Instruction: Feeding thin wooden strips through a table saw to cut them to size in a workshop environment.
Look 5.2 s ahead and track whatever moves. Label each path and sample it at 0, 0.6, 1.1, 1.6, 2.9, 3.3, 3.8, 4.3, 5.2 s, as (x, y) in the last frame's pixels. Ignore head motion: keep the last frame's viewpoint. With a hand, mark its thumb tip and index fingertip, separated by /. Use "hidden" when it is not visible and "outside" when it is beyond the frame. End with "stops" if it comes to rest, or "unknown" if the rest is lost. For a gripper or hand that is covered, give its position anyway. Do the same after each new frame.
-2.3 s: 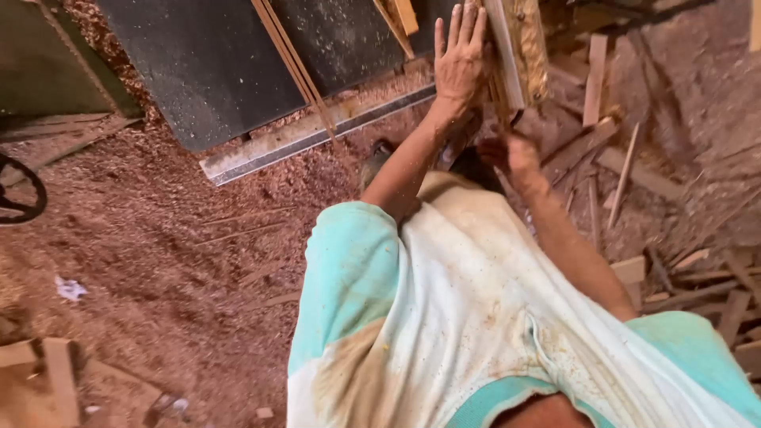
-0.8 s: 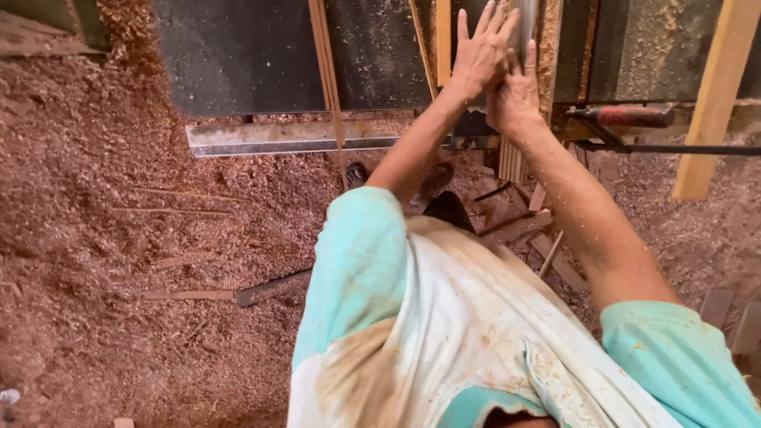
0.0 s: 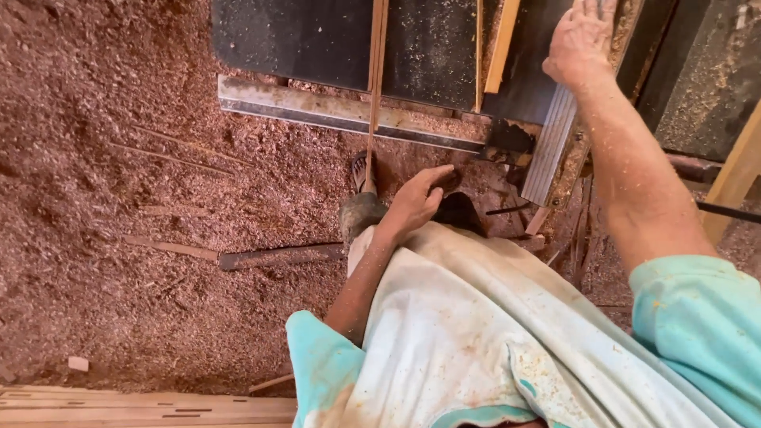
thin wooden strip: (571, 5) (542, 118) (482, 100) (308, 54) hidden hidden hidden hidden hidden
narrow pale wood offcut: hidden hidden (469, 122) (403, 75) stops
yellow wooden slat: (502, 45) (502, 45) (502, 45) hidden (523, 162) (528, 158) (544, 118) (557, 79) (570, 34)
left hand: (439, 190)/(452, 167) (506, 176)/(506, 162) (488, 155)/(485, 143) (333, 157)/(291, 117) (542, 158)/(548, 119) (542, 148)/(549, 111) (552, 109)/(563, 77) (562, 85)/(571, 48) (577, 50)/(578, 28)
right hand: (552, 59)/(572, 3) (506, 192)/(519, 173) (519, 188)/(518, 184) (510, 70)/(515, 100) (532, 203)/(518, 198) (534, 199)/(525, 193) (537, 181)/(548, 142) (544, 158)/(546, 106) (553, 124)/(551, 83)

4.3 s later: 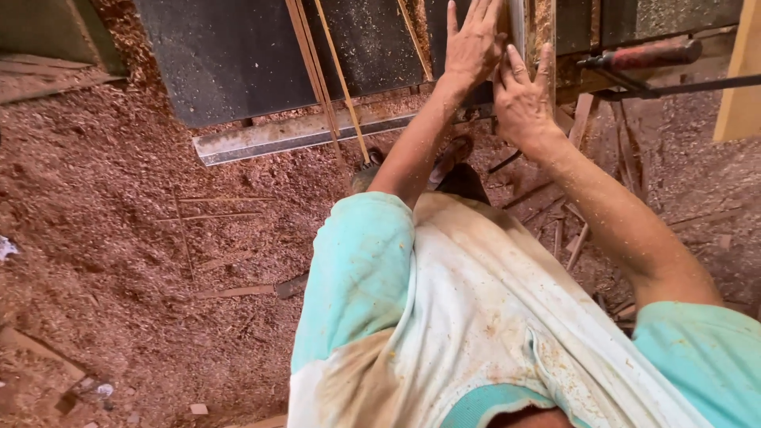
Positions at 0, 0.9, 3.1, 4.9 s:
yellow wooden slat: (504, 24) outside (624, 107) (508, 55)
left hand: (504, 32)/outside outside (577, 111)/(564, 88) unknown
right hand: (512, 111)/(492, 61) (509, 74)/(491, 35) (614, 211)/(580, 203) (515, 105)/(505, 77)

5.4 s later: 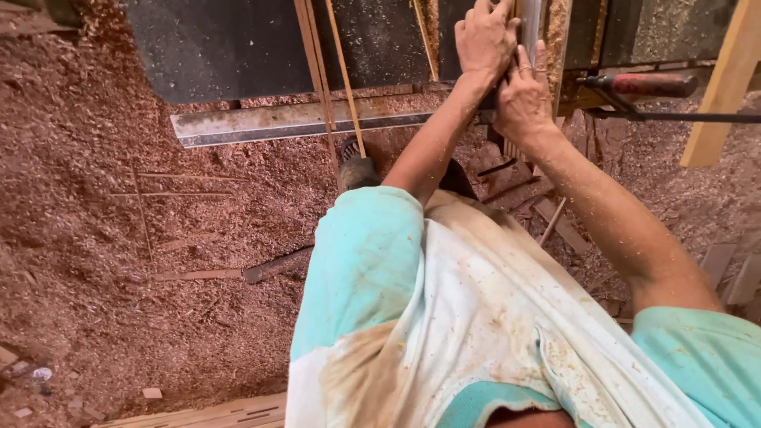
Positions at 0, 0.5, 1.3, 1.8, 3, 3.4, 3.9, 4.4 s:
yellow wooden slat: (511, 12) outside outside outside (507, 26) (497, 130) (465, 132) (458, 122)
left hand: (516, 19)/(508, 0) outside outside (443, 137)/(447, 111) (445, 147)/(449, 121) (505, 141)/(493, 124) (470, 145)/(463, 126) (459, 141)/(452, 118)
right hand: (502, 102)/(496, 60) (511, 66)/(492, 16) (505, 18)/outside outside (508, 69)/(508, 41) (508, 187)/(522, 171) (488, 177)/(495, 172) (499, 178)/(504, 174)

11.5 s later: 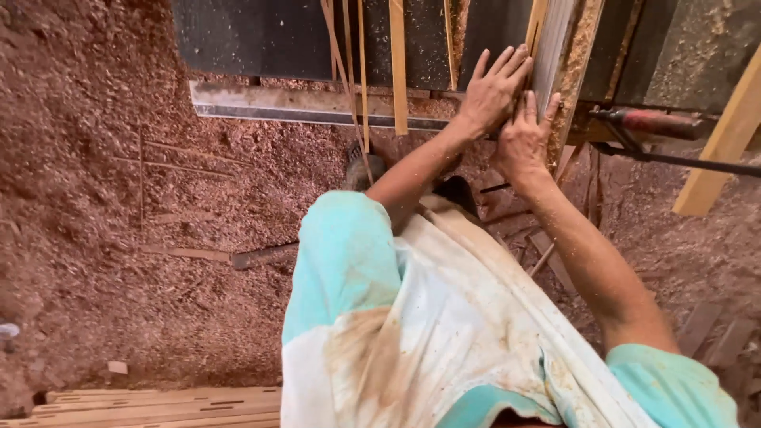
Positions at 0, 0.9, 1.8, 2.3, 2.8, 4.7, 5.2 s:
yellow wooden slat: (398, 65) (398, 65) (398, 65) (398, 65) (398, 65) (398, 65) (413, 106)
yellow wooden slat: (535, 30) (537, 8) hidden hidden (519, 152) hidden hidden
left hand: (517, 84)/(532, 55) (535, 26)/outside (356, 147)/(323, 131) (363, 94)/(340, 68) (523, 160)/(515, 146) unknown
right hand: (482, 145)/(506, 104) (514, 76)/(503, 45) (545, 14)/outside (531, 56)/(538, 39) (511, 209)/(520, 194) (607, 226)/(594, 221) (481, 193)/(471, 173)

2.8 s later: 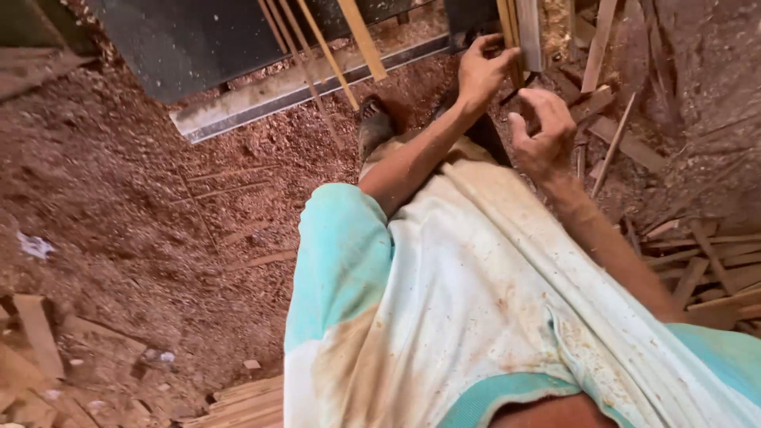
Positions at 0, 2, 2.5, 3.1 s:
yellow wooden slat: (361, 38) (361, 38) (374, 42) (398, 43)
right hand: (515, 112)/(519, 90) (648, 84)/(630, 85) (467, 109)/(454, 90) (401, 58)/(397, 66)

